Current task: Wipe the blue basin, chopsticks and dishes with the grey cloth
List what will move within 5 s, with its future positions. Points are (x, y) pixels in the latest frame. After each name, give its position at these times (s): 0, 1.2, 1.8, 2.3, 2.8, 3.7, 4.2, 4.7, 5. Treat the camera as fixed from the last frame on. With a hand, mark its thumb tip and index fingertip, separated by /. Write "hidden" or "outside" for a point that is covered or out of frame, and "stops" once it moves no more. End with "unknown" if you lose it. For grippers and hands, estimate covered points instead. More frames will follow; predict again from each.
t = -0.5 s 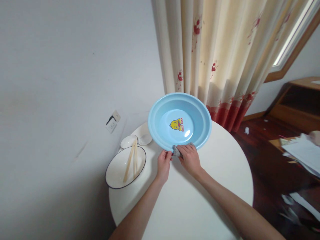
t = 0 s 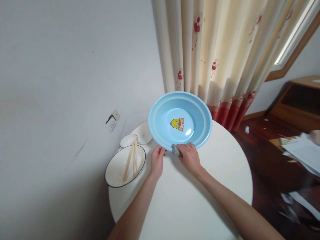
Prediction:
blue plastic basin: (180, 122) (180, 122) (181, 122) (180, 122) (181, 122) (179, 122) (179, 122) (179, 128) (181, 128)
left hand: (165, 147)/(166, 148) (165, 147)/(166, 148) (170, 150)/(171, 150) (162, 146)/(163, 146) (171, 150)/(172, 150) (171, 150)/(172, 152) (165, 147)/(166, 150) (161, 146)/(162, 147) (162, 146)/(163, 148)
right hand: (180, 153)/(175, 147) (179, 153)/(175, 147) (179, 153)/(175, 148) (179, 153)/(175, 148) (179, 153)/(175, 147) (179, 153)/(175, 148) (180, 153)/(176, 148) (182, 153)/(180, 150) (185, 154)/(183, 151)

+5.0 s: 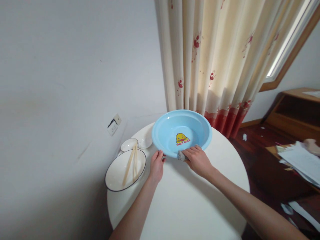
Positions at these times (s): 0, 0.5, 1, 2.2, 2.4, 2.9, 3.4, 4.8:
blue plastic basin: (182, 134) (184, 136) (190, 135) (197, 125) stops
grey cloth: (182, 156) (192, 156) (199, 153) (204, 130) (190, 143) (173, 160) (174, 169) (178, 165)
pair of wooden chopsticks: (128, 166) (128, 166) (128, 166) (128, 166) (128, 166) (128, 166) (128, 166) (124, 159)
left hand: (163, 150)/(164, 152) (167, 151)/(167, 153) (169, 153)/(171, 156) (165, 152)/(168, 157) (168, 154)/(169, 152) (168, 156)/(170, 157) (171, 160)/(172, 158) (129, 163)/(126, 163)
right hand: (184, 159)/(183, 156) (194, 158)/(191, 157) (202, 155)/(198, 154) (204, 134)/(200, 130) (190, 144)/(189, 143) (179, 155)/(175, 160) (174, 162)/(174, 164) (179, 157)/(179, 158)

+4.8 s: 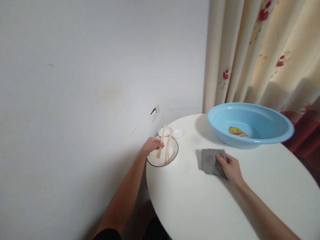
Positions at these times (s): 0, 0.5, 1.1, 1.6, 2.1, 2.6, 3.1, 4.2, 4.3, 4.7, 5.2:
grey cloth: (213, 163) (213, 156) (218, 154) (214, 157) (213, 158) stops
pair of wooden chopsticks: (162, 141) (199, 147) (209, 151) (213, 157) (214, 160) stops
left hand: (166, 145)/(164, 145) (203, 155)/(202, 155) (208, 159)/(206, 158) (216, 165)/(211, 164) (218, 167)/(213, 167) (219, 169)/(216, 170) (218, 166)/(216, 169) (220, 168)/(215, 171) (219, 168)/(215, 171) stops
right hand: (217, 155)/(215, 155) (220, 153)/(219, 157) (223, 152)/(220, 155) (219, 152)/(216, 155) (215, 154)/(216, 157) stops

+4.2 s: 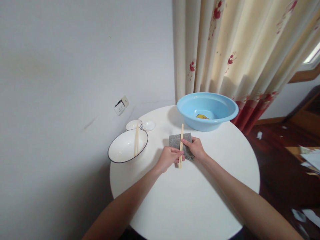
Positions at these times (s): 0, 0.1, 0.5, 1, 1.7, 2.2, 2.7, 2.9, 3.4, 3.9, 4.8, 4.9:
grey cloth: (181, 145) (180, 145) (180, 144) (180, 144) (181, 143) (181, 143) (181, 142) (178, 143) (186, 139) (183, 137) (185, 139) (184, 139)
pair of wooden chopsticks: (181, 146) (181, 146) (181, 146) (181, 146) (182, 145) (183, 145) (183, 144) (182, 145) (187, 137) (183, 135) stops
right hand: (181, 140)/(183, 142) (181, 140)/(182, 142) (181, 139)/(182, 142) (182, 138)/(183, 142) (182, 138)/(183, 141) (184, 138)/(184, 142) (183, 138)/(184, 143) (180, 139)/(182, 144) (191, 132)/(189, 134) (199, 129)/(188, 129) (192, 129)/(185, 133) (192, 130)/(186, 133)

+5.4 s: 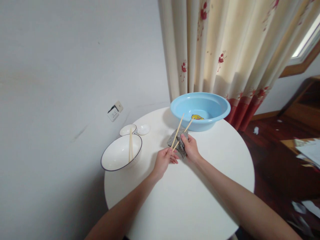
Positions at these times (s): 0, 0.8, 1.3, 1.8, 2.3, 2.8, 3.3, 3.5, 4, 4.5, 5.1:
grey cloth: (178, 143) (186, 136) (190, 133) (185, 138) (191, 132) (176, 145) (176, 143) (175, 143) (176, 143) (188, 138) (179, 143)
right hand: (182, 134)/(179, 136) (188, 129)/(186, 131) (196, 126)/(192, 127) (189, 129)/(186, 133) (198, 126)/(193, 127) (177, 138)/(177, 144) (177, 138)/(176, 144) (177, 139)/(176, 144) (178, 139)/(177, 145) (192, 129)/(189, 133) (179, 136)/(179, 142)

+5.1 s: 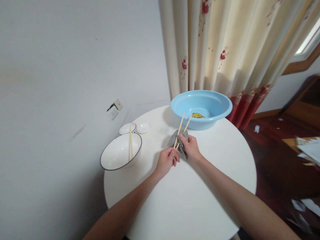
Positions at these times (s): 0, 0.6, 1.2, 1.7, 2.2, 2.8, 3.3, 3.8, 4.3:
grey cloth: (179, 142) (184, 139) (188, 137) (190, 136) (197, 131) (178, 143) (196, 132) (185, 137) (196, 130)
pair of wooden chopsticks: (180, 135) (182, 137) (183, 137) (184, 139) (188, 139) (180, 135) (186, 139) (181, 139) (185, 139)
left hand: (176, 148)/(179, 154) (178, 150)/(180, 156) (178, 151)/(180, 155) (178, 151)/(179, 157) (179, 153)/(180, 158) (176, 148)/(178, 154) (178, 152)/(180, 158) (177, 151)/(177, 158) (178, 152)/(177, 161)
right hand: (180, 135)/(180, 141) (186, 131)/(184, 136) (191, 127)/(188, 133) (194, 127)/(190, 131) (204, 123)/(199, 125) (179, 137)/(178, 143) (200, 123)/(196, 127) (190, 129)/(185, 133) (203, 122)/(197, 125)

